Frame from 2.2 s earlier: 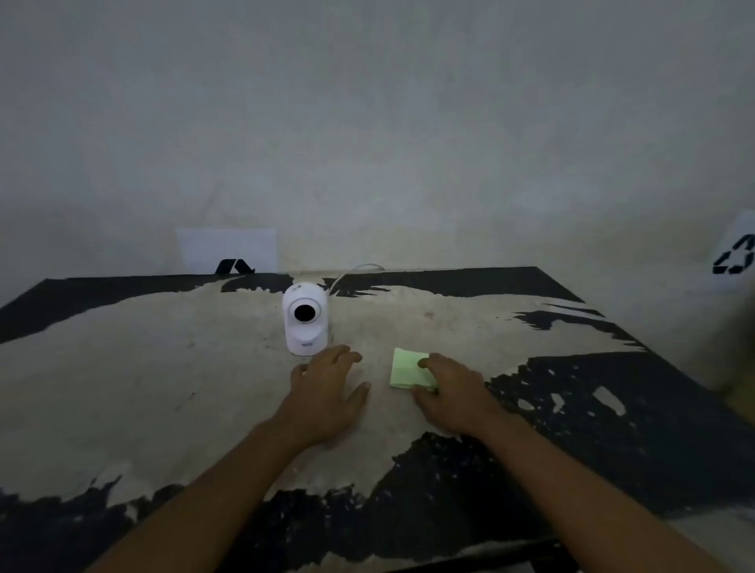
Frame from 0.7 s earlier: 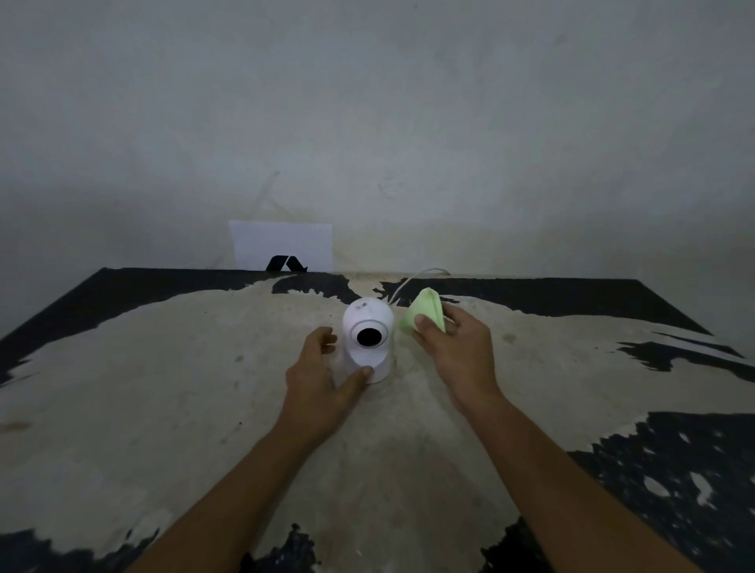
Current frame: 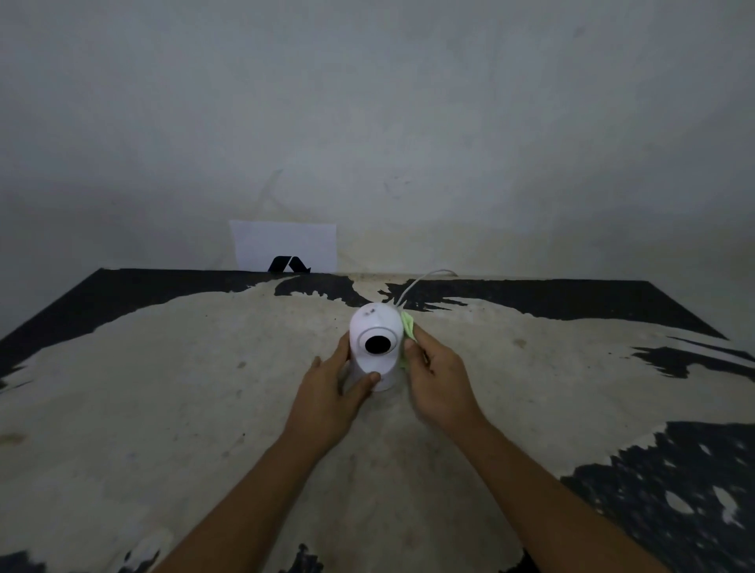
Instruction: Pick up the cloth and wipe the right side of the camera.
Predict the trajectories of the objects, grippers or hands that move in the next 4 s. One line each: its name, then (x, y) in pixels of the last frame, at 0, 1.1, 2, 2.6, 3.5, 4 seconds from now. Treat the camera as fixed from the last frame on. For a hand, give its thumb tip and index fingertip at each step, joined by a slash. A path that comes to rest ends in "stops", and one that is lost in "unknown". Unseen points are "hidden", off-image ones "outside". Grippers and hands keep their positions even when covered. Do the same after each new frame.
light green cloth: (407, 326) (392, 311) (404, 327) (405, 370) (410, 354) (395, 324)
right hand: (408, 342)/(406, 315) (399, 334)/(396, 303) (410, 329)/(397, 318) (409, 370)/(398, 374) (417, 342)/(402, 338) (402, 347)/(406, 318)

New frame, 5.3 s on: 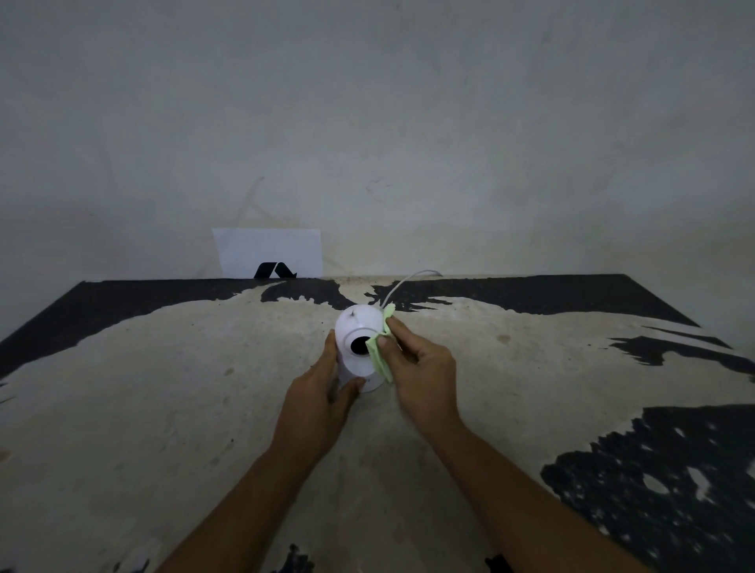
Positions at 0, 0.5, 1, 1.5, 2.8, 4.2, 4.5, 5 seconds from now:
light green cloth: (381, 348) (378, 381) (395, 369) (395, 377) (385, 333) (329, 328) (356, 304) (388, 354)
left hand: (362, 375)/(335, 331) (362, 378)/(336, 330) (364, 378)/(341, 330) (376, 381)/(338, 335) (362, 379)/(332, 336) stops
right hand: (383, 346)/(397, 322) (370, 374)/(376, 362) (394, 354)/(394, 343) (391, 363)/(386, 355) (396, 317)/(381, 305) (352, 323)/(330, 320) (377, 303)/(364, 295) (392, 343)/(378, 330)

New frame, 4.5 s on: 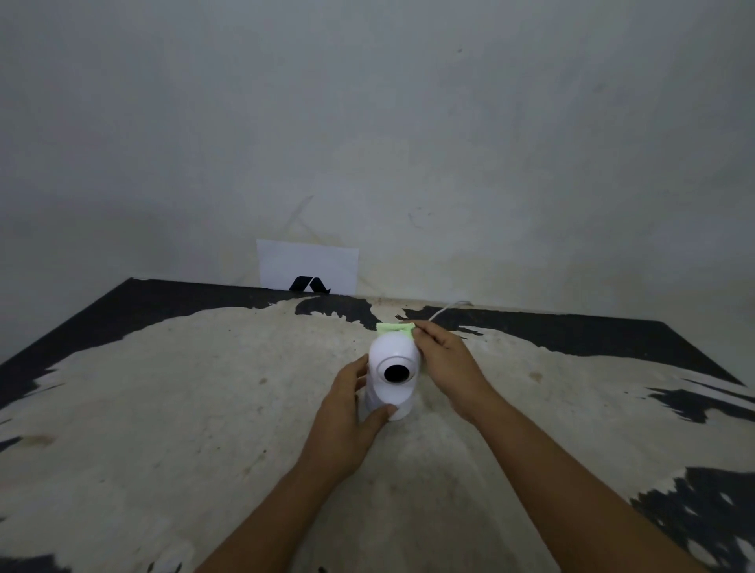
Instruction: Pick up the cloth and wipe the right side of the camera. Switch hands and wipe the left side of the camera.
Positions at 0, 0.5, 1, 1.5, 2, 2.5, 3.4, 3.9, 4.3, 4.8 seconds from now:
light green cloth: (395, 327) (423, 381) (418, 420) (403, 428) (358, 408) (357, 385) (368, 352) (372, 340) (391, 328) (390, 336)
left hand: (398, 406)/(371, 357) (396, 405)/(371, 357) (397, 409)/(372, 358) (382, 399)/(372, 375) (353, 404)/(357, 391) (353, 386)/(360, 376) (380, 373)/(365, 352) (375, 357)/(368, 334) (393, 352)/(390, 329) (387, 369)/(390, 338)
right hand: (416, 328)/(403, 319) (428, 370)/(413, 356) (416, 401)/(418, 397) (405, 407)/(410, 401) (414, 398)/(406, 391) (408, 387)/(425, 353) (410, 388)/(426, 354) (410, 390)/(428, 355) (412, 390)/(425, 357) (404, 392)/(426, 354)

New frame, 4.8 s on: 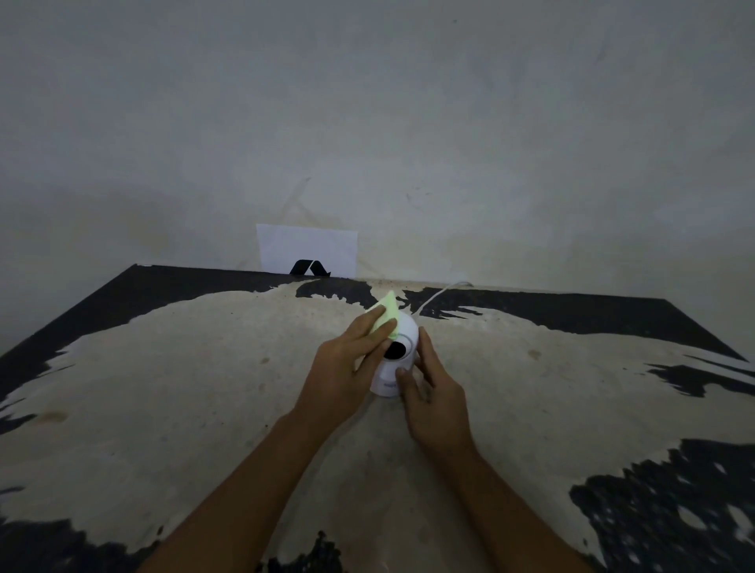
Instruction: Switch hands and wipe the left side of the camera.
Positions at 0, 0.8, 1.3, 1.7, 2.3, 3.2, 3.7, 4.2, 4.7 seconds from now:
light green cloth: (386, 314) (367, 361) (387, 309) (391, 312) (363, 370) (374, 373) (374, 357) (397, 311) (376, 324)
left hand: (384, 346)/(386, 316) (366, 354)/(360, 329) (380, 329)/(383, 304) (388, 335)/(395, 312) (359, 344)/(368, 358) (371, 361)/(366, 344) (375, 356)/(362, 335) (396, 331)/(397, 308) (386, 329)/(381, 305)
right hand: (401, 369)/(422, 332) (391, 376)/(422, 333) (380, 375)/(412, 328) (388, 382)/(414, 327) (385, 382)/(412, 332) (386, 386)/(414, 332) (389, 382)/(415, 332) (395, 381)/(412, 335) (385, 380)/(413, 334)

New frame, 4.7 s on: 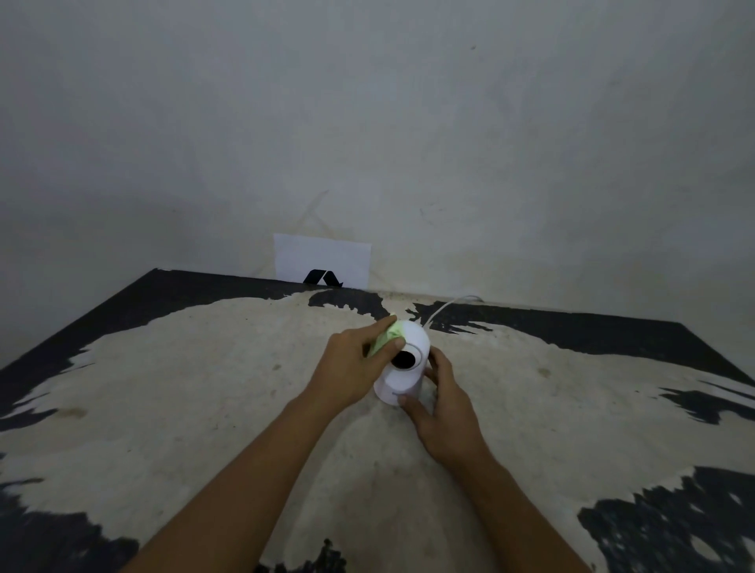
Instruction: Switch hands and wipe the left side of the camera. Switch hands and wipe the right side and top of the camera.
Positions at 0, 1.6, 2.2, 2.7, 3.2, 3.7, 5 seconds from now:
light green cloth: (388, 336) (412, 326) (389, 342) (386, 379) (391, 392) (409, 404) (426, 336)
left hand: (398, 341)/(394, 317) (408, 349)/(412, 316) (404, 365)/(384, 326) (408, 400)/(379, 356) (403, 405)/(401, 377) (376, 395)/(403, 390) (393, 381)/(382, 351)
right hand: (395, 391)/(424, 347) (399, 394)/(418, 347) (401, 391)/(424, 352) (397, 392)/(422, 345) (407, 390)/(423, 348) (412, 407)/(413, 395) (418, 357)/(416, 338)

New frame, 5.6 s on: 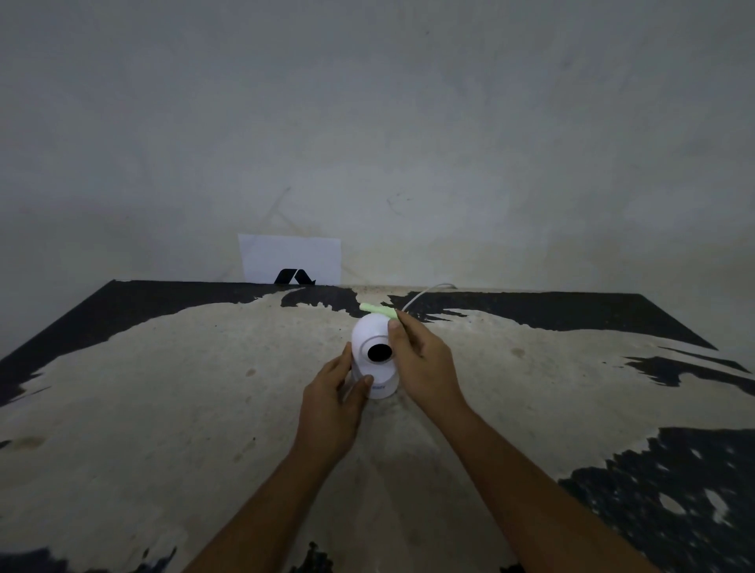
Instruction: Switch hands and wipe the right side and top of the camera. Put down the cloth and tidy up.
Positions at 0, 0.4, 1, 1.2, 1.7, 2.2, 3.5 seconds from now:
light green cloth: (380, 311) (369, 322) (386, 315) (396, 318) (412, 363) (441, 398) (474, 407)
left hand: (370, 374)/(357, 347) (368, 376)/(361, 348) (371, 374)/(360, 345) (370, 376)/(359, 346) (372, 377)/(357, 344) (406, 393)/(404, 389) (463, 399)/(448, 370)
right hand: (392, 327)/(393, 310) (372, 355)/(367, 333) (396, 328)/(384, 322) (396, 347)/(395, 324) (416, 360)/(412, 355) (461, 387)/(453, 362) (489, 389)/(491, 380)

